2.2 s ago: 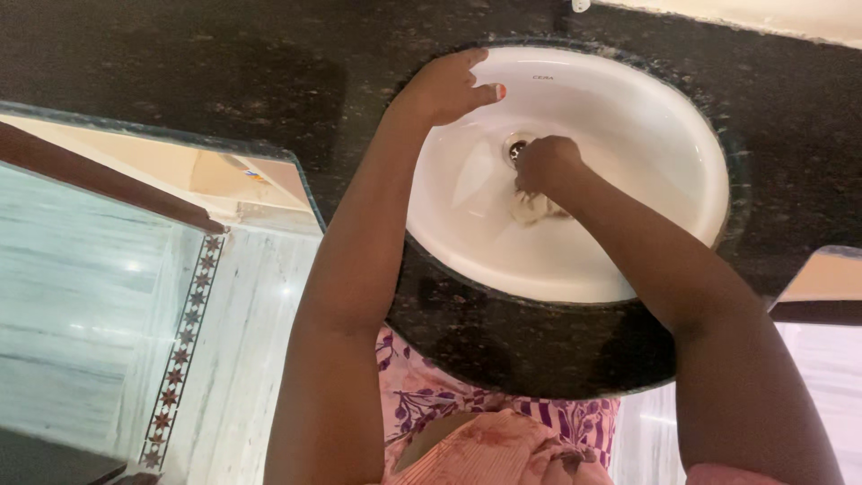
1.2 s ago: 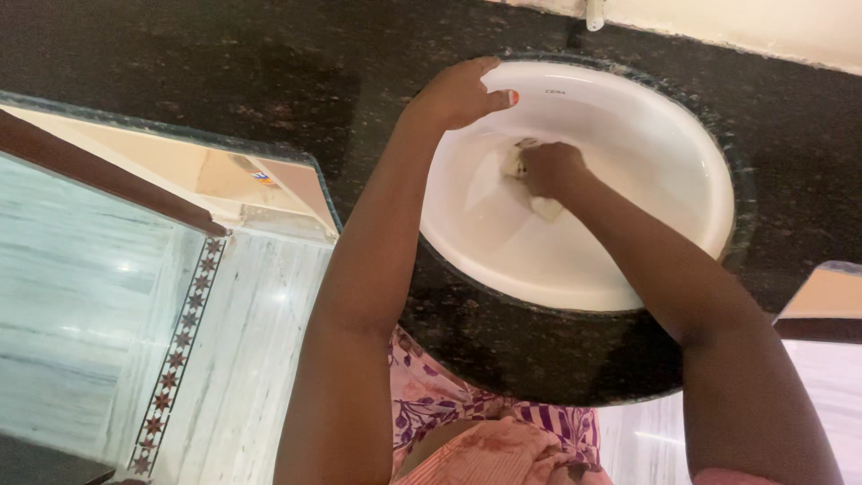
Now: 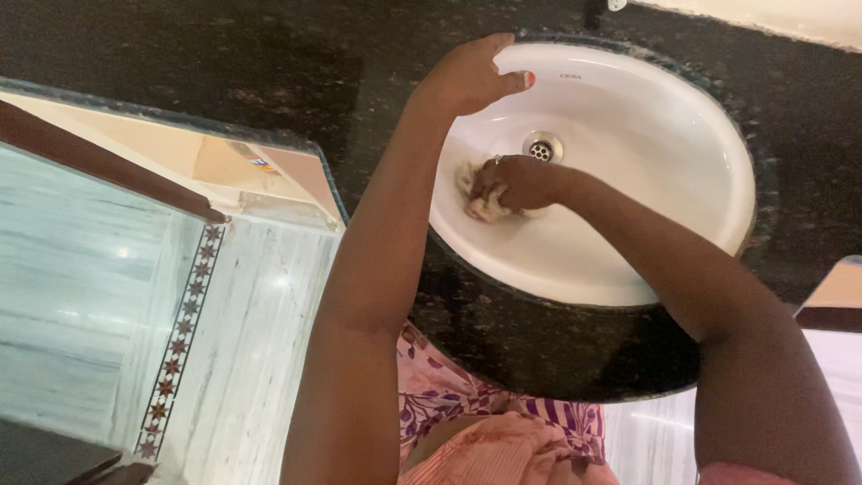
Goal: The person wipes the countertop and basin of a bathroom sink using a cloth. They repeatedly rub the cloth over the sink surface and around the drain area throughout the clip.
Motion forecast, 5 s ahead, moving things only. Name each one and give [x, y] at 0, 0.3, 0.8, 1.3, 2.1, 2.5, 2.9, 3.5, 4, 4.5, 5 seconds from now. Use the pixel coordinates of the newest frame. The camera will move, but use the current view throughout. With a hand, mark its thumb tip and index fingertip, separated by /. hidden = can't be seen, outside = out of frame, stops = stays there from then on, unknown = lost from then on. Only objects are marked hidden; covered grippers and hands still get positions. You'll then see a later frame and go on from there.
cream patterned cloth: [485, 194] [583, 143] [550, 178] [483, 156] [528, 204] [509, 219] [500, 170] [515, 246] [562, 208] [562, 204] [586, 85]
left hand: [528, 82]/[503, 32] [527, 82]/[501, 34] [529, 83]/[505, 31] [524, 82]/[502, 30] [525, 78]/[503, 24] [525, 78]/[504, 24] [525, 81]/[503, 27] [519, 76]/[498, 23] [520, 76]/[497, 22] [519, 77]/[494, 21] [521, 58]/[492, 33]
right hand: [506, 206]/[476, 199] [558, 157]/[555, 154] [547, 172]/[531, 147] [504, 195]/[456, 161] [529, 189]/[528, 161] [487, 203]/[489, 174] [512, 181]/[484, 162] [496, 247]/[468, 220] [537, 198]/[533, 173] [529, 189]/[525, 164] [574, 108]/[577, 78]

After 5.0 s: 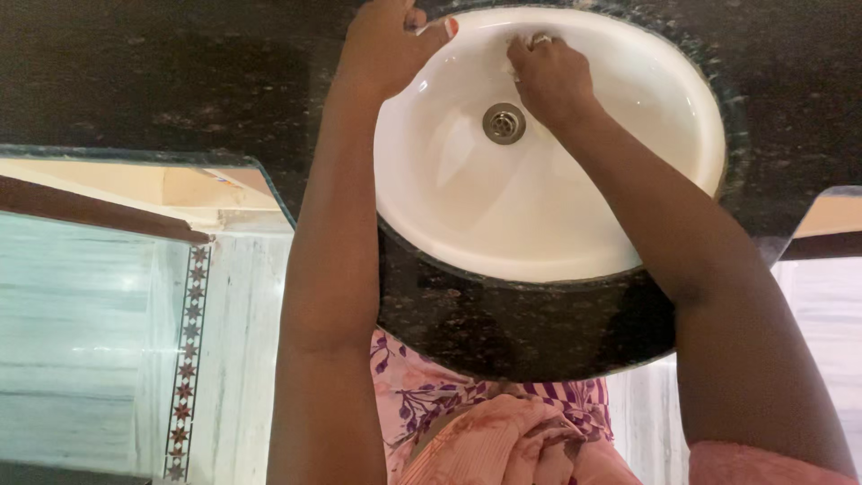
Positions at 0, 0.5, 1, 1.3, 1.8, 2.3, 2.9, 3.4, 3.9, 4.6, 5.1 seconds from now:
cream patterned cloth: [533, 48] [501, 68] [501, 79] [482, 89] [452, 98] [449, 103] [392, 162] [488, 42] [486, 42] [560, 257] [578, 184]
left hand: [450, 33]/[419, 11] [448, 39]/outside [454, 35]/outside [454, 36]/outside [450, 34]/outside [453, 36]/outside [456, 33]/outside [446, 26]/[421, 1] [443, 31]/outside [450, 46]/outside [444, 47]/outside
right hand: [525, 75]/[522, 43] [508, 94]/[489, 63] [509, 70]/[492, 50] [495, 95]/[472, 62] [467, 132]/[440, 80] [460, 140]/[445, 73] [408, 214]/[380, 176] [492, 66]/outside [499, 87]/[503, 7] [562, 288]/[603, 289] [579, 189]/[599, 177]

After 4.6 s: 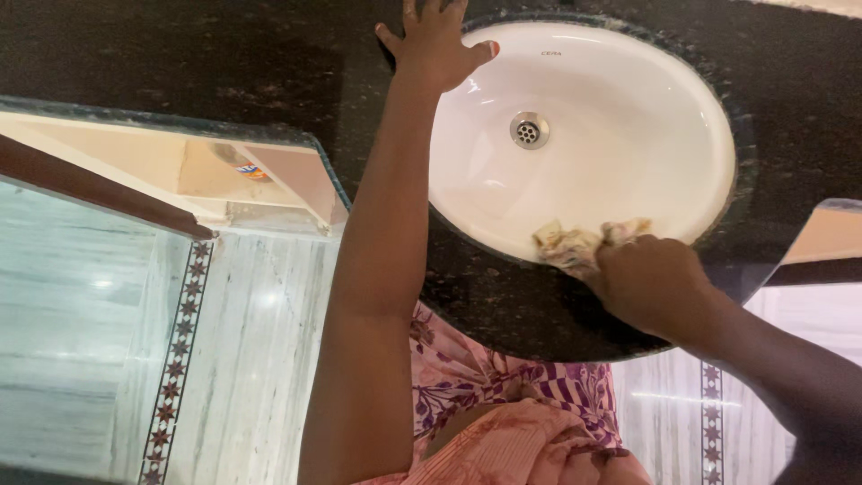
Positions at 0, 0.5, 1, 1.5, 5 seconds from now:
cream patterned cloth: [582, 247] [593, 188] [557, 241] [579, 146] [444, 166]
right hand: [585, 274]/[622, 278] [595, 192]/[613, 182] [554, 244]/[537, 219] [592, 144]/[595, 127] [460, 200]/[433, 149]

